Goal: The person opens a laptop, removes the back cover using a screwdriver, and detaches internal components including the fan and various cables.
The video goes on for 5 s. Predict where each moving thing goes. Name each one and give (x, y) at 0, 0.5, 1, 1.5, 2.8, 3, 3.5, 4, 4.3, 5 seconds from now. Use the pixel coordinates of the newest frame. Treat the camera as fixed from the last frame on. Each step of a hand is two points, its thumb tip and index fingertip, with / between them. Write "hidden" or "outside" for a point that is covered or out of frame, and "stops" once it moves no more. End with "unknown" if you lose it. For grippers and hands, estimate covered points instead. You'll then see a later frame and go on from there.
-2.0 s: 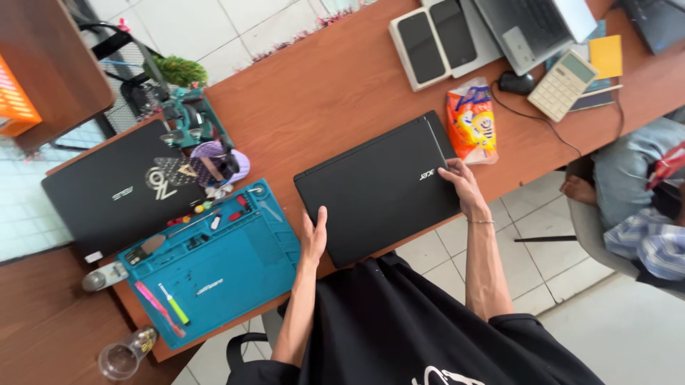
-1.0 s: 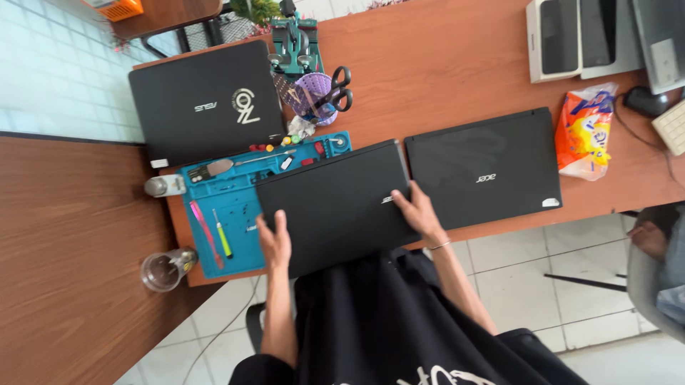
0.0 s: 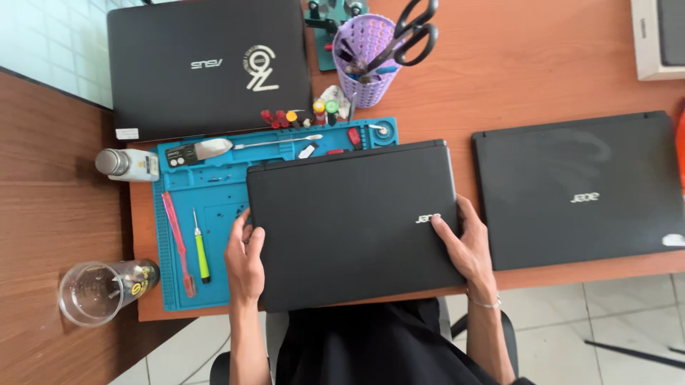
left hand: (259, 228)/(252, 205) (276, 226)/(258, 206) (276, 226)/(256, 209) (305, 250)/(275, 209) (357, 302)/(344, 253) (356, 299)/(344, 259) (354, 297)/(342, 265) (339, 281)/(322, 257) (359, 303)/(360, 259) (354, 299)/(361, 267)
right hand: (434, 216)/(446, 194) (439, 216)/(449, 194) (436, 220)/(450, 201) (434, 220)/(453, 204) (443, 231)/(451, 198) (447, 231)/(451, 199) (453, 226)/(452, 198) (451, 225)/(450, 198) (451, 227)/(450, 198) (463, 225)/(450, 197)

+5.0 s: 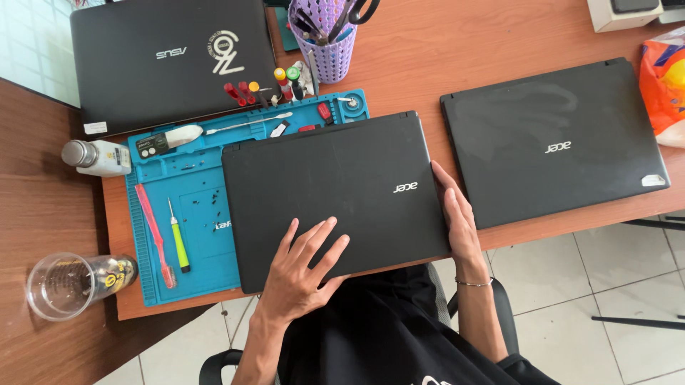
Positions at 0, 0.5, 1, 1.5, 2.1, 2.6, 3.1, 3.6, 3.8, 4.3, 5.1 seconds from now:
left hand: (345, 277)/(347, 238) (348, 278)/(344, 246) (346, 274)/(344, 248) (343, 269)/(337, 248) (339, 256)/(330, 237) (329, 220)/(317, 212) (327, 175)/(301, 166) (329, 161)/(303, 151) (331, 170)/(306, 160) (280, 189)/(270, 172) (299, 257)/(316, 239)
right hand: (449, 187)/(435, 164) (448, 186)/(439, 162) (432, 194)/(439, 162) (427, 213)/(439, 173) (440, 213)/(438, 200) (430, 212)/(433, 200) (428, 214)/(435, 173) (430, 212)/(438, 170) (419, 207)/(436, 162) (408, 203)/(433, 158) (485, 183)/(455, 180)

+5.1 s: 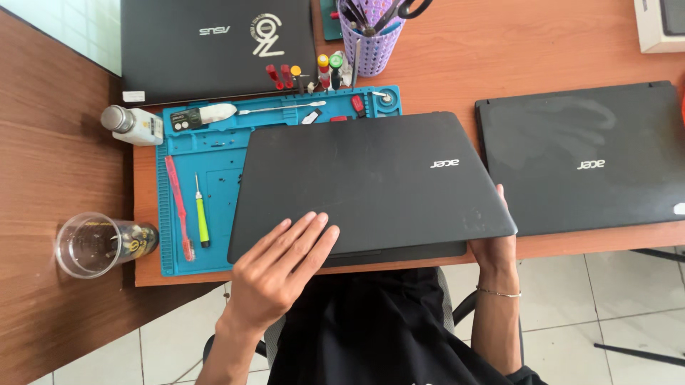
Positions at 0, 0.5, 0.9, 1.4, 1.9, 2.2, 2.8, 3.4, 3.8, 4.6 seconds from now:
black Acer laptop: (362, 186) (362, 190) (362, 186) (364, 185) (361, 192) (357, 195) (367, 166) (393, 211) (381, 196) (369, 191)
left hand: (315, 243)/(334, 227) (323, 261)/(344, 248) (322, 257)/(345, 242) (327, 260)/(347, 241) (287, 222)/(255, 202) (288, 223)/(264, 197) (282, 219)/(255, 189) (288, 202)/(271, 195) (283, 206)/(269, 188) (273, 210)/(253, 178)
right hand: (504, 193)/(473, 187) (478, 188)/(462, 169) (462, 190)/(464, 164) (460, 194)/(471, 164) (448, 196)/(461, 163) (446, 196)/(465, 162) (474, 168)/(484, 150) (561, 198)/(512, 189) (512, 216)/(516, 140) (468, 196)/(468, 151)

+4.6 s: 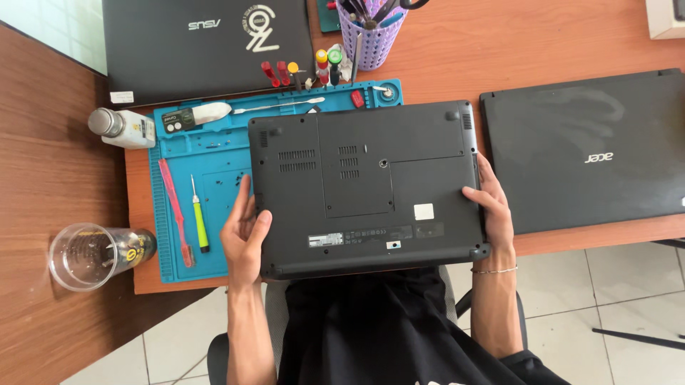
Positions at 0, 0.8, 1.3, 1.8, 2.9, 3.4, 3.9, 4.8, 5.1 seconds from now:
black Acer laptop: (368, 189) (359, 196) (381, 218) (373, 218) (358, 190) (383, 235) (362, 175) (356, 158) (358, 159)
left hand: (270, 212)/(248, 179) (258, 240)/(254, 203) (263, 239)/(289, 214) (301, 267)/(301, 223) (305, 250)/(297, 222) (284, 246)/(286, 228) (271, 188)/(264, 180) (285, 170)/(256, 182) (292, 172)/(254, 180)
right hand: (469, 193)/(468, 146) (515, 212)/(479, 186) (484, 185)/(469, 186) (457, 199)/(434, 193) (474, 220)/(454, 202) (485, 191)/(474, 180) (447, 161)/(459, 132) (434, 135)/(453, 107) (429, 137)/(455, 109)

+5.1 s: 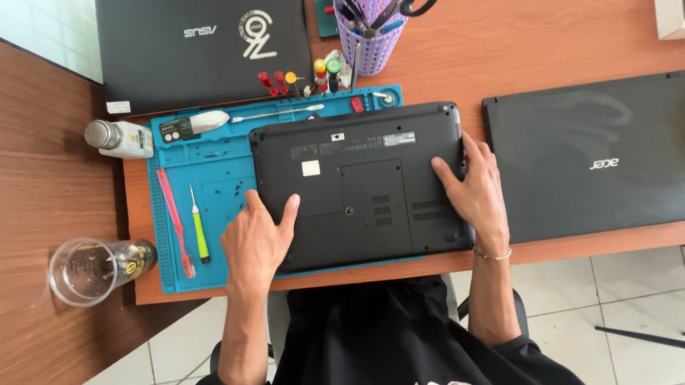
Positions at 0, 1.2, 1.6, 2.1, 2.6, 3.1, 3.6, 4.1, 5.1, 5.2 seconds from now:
left hand: (294, 198)/(255, 204) (328, 233)/(327, 216) (278, 233)/(296, 213) (262, 230)/(273, 217) (269, 232)/(276, 218) (268, 233)/(275, 219) (267, 233)/(274, 218) (291, 208)/(296, 193) stops
right hand: (433, 162)/(460, 132) (363, 239)/(357, 215) (358, 237)/(356, 215) (352, 237)/(352, 221) (345, 236)/(345, 211) (344, 237)/(343, 210) (339, 213)/(334, 169) (332, 198)/(324, 159) (326, 184)/(324, 157) (326, 185)/(323, 156)

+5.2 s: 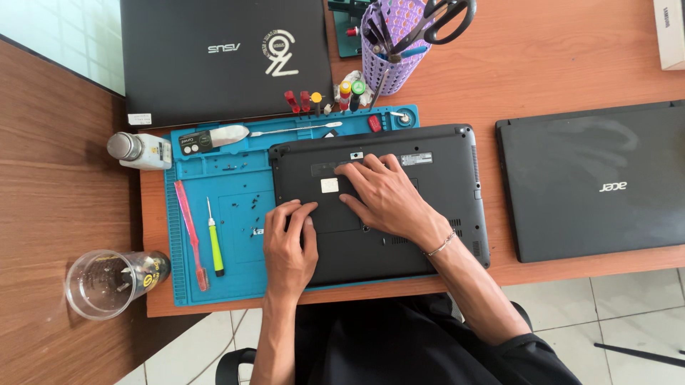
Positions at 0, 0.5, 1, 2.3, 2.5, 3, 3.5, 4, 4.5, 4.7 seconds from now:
right hand: (343, 199)/(341, 170) (342, 197)/(342, 170) (350, 195)/(341, 173) (362, 197)/(338, 160) (359, 195)/(337, 157) (351, 195)/(327, 150) (350, 190)/(327, 148) (358, 183)/(334, 143) (362, 184)/(336, 141) (357, 186)/(333, 142)

